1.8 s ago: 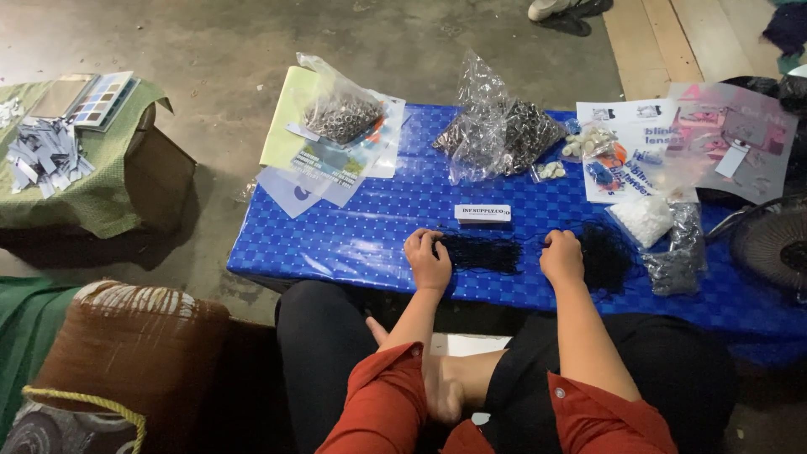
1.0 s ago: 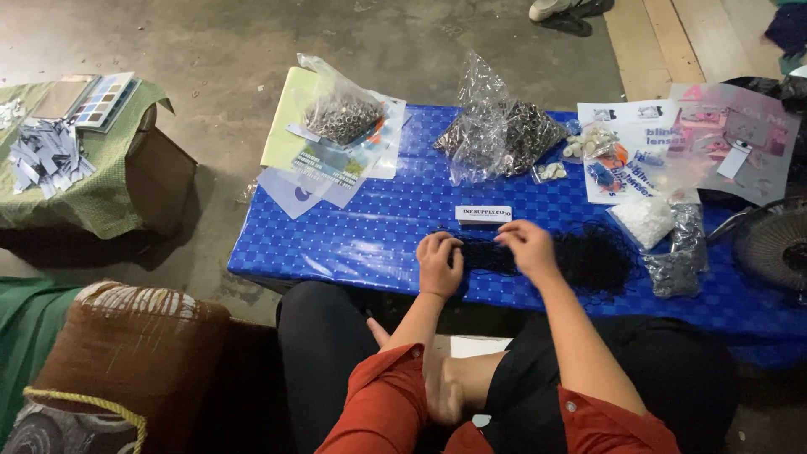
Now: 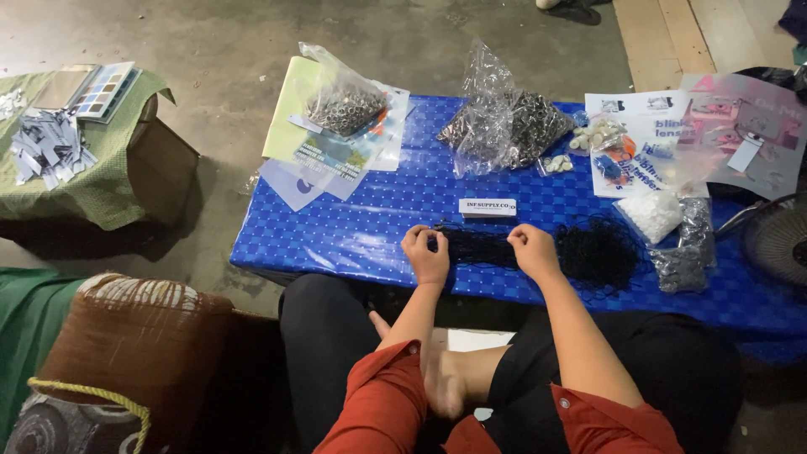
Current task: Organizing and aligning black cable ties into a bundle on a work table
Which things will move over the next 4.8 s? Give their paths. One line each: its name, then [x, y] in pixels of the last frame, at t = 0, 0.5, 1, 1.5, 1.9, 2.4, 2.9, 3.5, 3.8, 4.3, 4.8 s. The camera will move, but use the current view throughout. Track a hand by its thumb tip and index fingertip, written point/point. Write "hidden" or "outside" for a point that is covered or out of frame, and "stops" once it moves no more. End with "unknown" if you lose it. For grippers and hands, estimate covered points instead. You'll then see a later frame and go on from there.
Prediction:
tangled pile of black cable ties: [595, 253] [595, 253] [595, 253] [595, 253] [595, 253] [595, 253] [595, 253] [595, 253] [595, 253] [616, 252] [603, 248]
black cable tie: hidden hidden hidden [512, 230] [481, 250] [478, 243] [476, 257] hidden hidden hidden hidden
left hand: [439, 235]/[437, 240] [437, 241]/[434, 247] [434, 241]/[432, 240] [464, 246]/[467, 243] [480, 253]/[478, 249] [437, 239]/[435, 246] [436, 257]/[432, 263] [434, 254]/[431, 245] [438, 255]/[439, 247] stops
right hand: [510, 239]/[509, 239] [513, 247]/[511, 247] [555, 245]/[547, 249] [524, 229]/[525, 227] [485, 251]/[481, 251] [523, 251]/[518, 251] [518, 262]/[517, 265] [599, 221]/[597, 218] [603, 258]/[601, 248] [569, 268]/[547, 254] [593, 223]/[597, 217]

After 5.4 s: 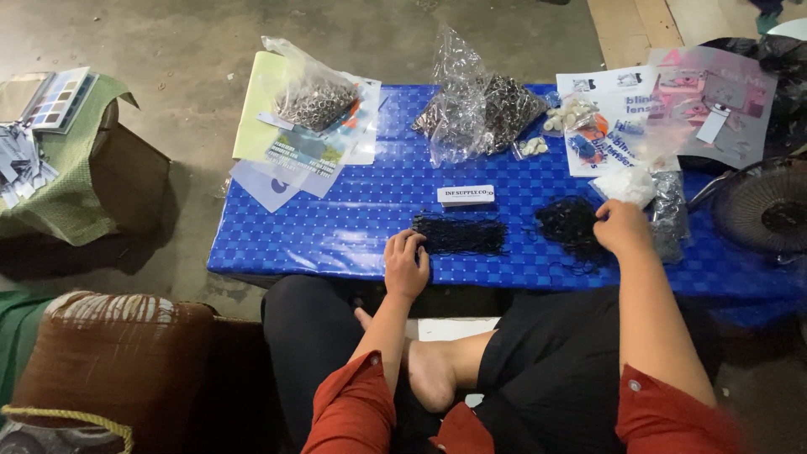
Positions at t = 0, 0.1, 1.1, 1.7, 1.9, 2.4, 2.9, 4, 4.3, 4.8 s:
black cable tie: hidden hidden hidden hidden [510, 239] [489, 238] [465, 240] hidden hidden hidden
left hand: [421, 248]/[424, 241] [421, 249]/[424, 241] [422, 250]/[424, 241] [424, 250]/[429, 242] [444, 252]/[449, 245] [489, 241]/[490, 236] [432, 242]/[434, 239] [416, 244]/[419, 243] stops
right hand: [599, 225]/[597, 218] [574, 239]/[585, 219] [520, 243]/[514, 234] [516, 245]/[519, 243] [516, 243]/[518, 246] [493, 242]/[496, 251] [499, 240]/[504, 245] [537, 216]/[532, 213] [529, 230]/[529, 228] [522, 238]/[524, 239]

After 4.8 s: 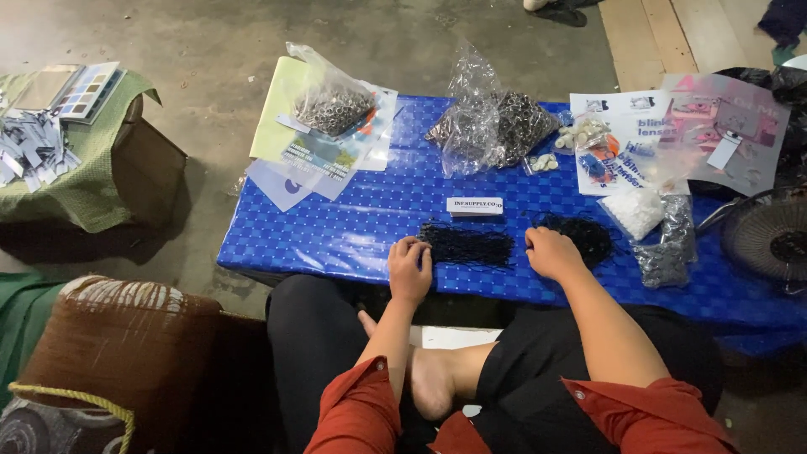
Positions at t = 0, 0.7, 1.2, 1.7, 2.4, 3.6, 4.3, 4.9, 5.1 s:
black cable tie: hidden [515, 245] [511, 247] [493, 254] [464, 264] hidden hidden hidden hidden
black cable tie: hidden hidden hidden hidden hidden [499, 258] [481, 256] [464, 262] hidden
left hand: [426, 251]/[428, 251] [510, 262]/[509, 247] [509, 260]/[508, 254] [474, 260]/[469, 258] [428, 268]/[422, 266] [500, 269]/[497, 266] [455, 251]/[452, 253] [423, 259]/[415, 259] [423, 260]/[416, 257]
right hand: [529, 251]/[531, 252] [520, 246]/[517, 243] [511, 253]/[506, 239] [517, 256]/[509, 245] [503, 267]/[504, 266] [504, 259]/[503, 262] [509, 255]/[505, 258] [506, 265]/[506, 269] [510, 254]/[512, 259]

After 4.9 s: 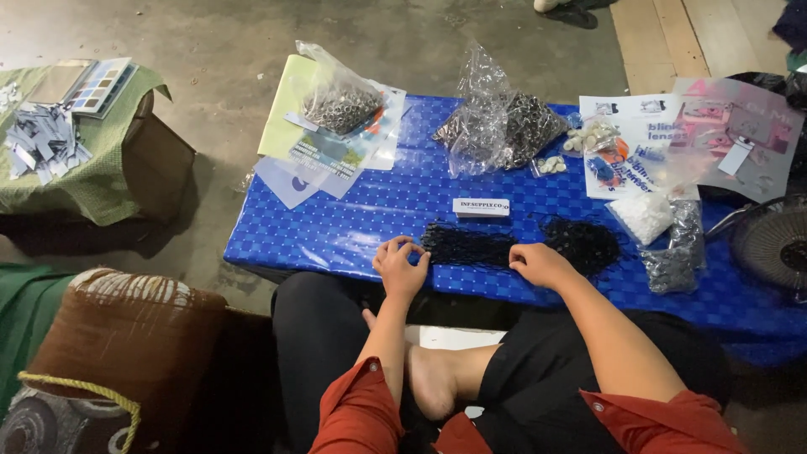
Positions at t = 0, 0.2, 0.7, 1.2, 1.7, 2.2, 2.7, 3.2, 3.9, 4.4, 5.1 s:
black cable tie: hidden hidden hidden [513, 245] [501, 247] [475, 255] hidden hidden hidden hidden hidden
black cable tie: hidden hidden hidden hidden hidden hidden hidden hidden [508, 256] [492, 255] hidden
left hand: [428, 257]/[420, 257] [428, 258]/[421, 255] [435, 256]/[434, 251] [513, 255]/[513, 239] [484, 248]/[486, 239] [431, 249]/[433, 244] [429, 254]/[433, 252] [437, 254]/[443, 254] [514, 268]/[512, 252] [476, 252]/[476, 247] [430, 253]/[431, 248]
right hand: [511, 265]/[512, 269] [516, 254]/[517, 259] [533, 252]/[527, 247] [517, 246]/[517, 251] [522, 245]/[516, 248] [517, 257]/[515, 258] [539, 238]/[531, 218] [532, 239]/[532, 241] [508, 256]/[508, 251] [510, 256]/[506, 255] [529, 242]/[525, 242]

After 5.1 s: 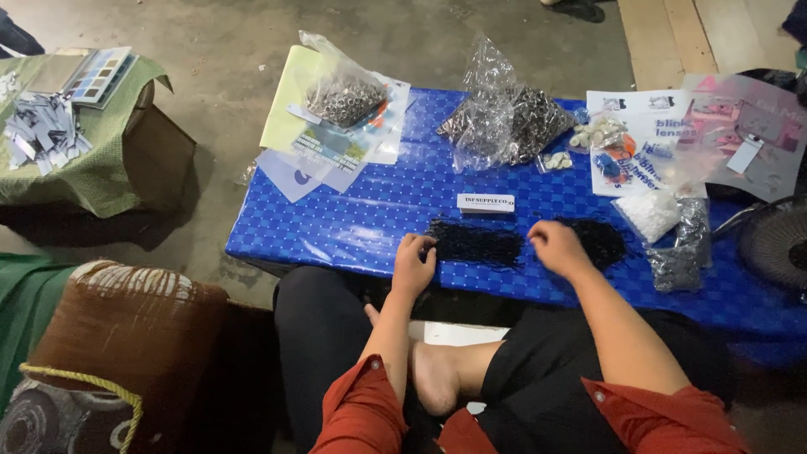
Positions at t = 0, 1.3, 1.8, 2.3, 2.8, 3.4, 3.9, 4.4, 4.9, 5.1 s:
black cable tie: hidden [511, 250] [479, 242] hidden hidden hidden hidden hidden hidden hidden
black cable tie: hidden hidden hidden hidden hidden [521, 250] [502, 241] [478, 244] hidden hidden
left hand: [433, 250]/[434, 244] [507, 252]/[506, 246] [433, 238]/[436, 234] [430, 245]/[433, 242] [437, 244]/[441, 240] [518, 252]/[519, 246] [476, 237]/[476, 233] [434, 242]/[434, 239] stops
right hand: [534, 240]/[529, 240] [516, 252]/[515, 253] [527, 250]/[523, 252] [550, 240]/[545, 239] [530, 251]/[533, 253] [523, 251]/[522, 253] [530, 245]/[527, 247] [521, 251]/[520, 253] [554, 230]/[552, 215] [546, 236]/[546, 229]

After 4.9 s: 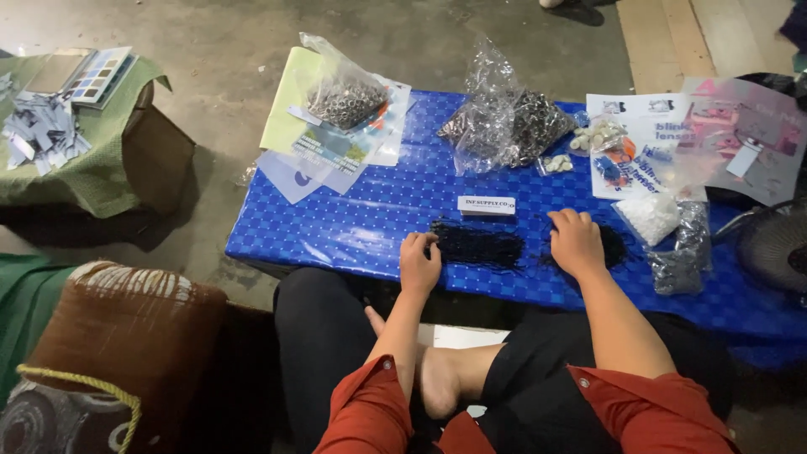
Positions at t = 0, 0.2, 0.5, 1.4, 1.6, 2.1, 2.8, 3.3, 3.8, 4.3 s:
black cable tie: hidden hidden hidden [523, 243] [519, 238] [486, 238] hidden hidden hidden hidden
left hand: [433, 247]/[437, 242] [433, 246]/[439, 242] [442, 249]/[449, 245] [517, 245]/[518, 241] [499, 241]/[500, 236] [448, 235]/[451, 232] [433, 244]/[435, 241] [437, 242]/[441, 240] [500, 266]/[502, 261] [471, 257]/[475, 252]
right hand: [554, 232]/[551, 218] [546, 238]/[546, 231] [547, 233]/[547, 239] [529, 242]/[524, 241] [543, 237]/[537, 237] [528, 244]/[526, 247] [557, 246]/[555, 249] [534, 256]/[539, 260] [509, 266]/[509, 271] [518, 261]/[516, 266]

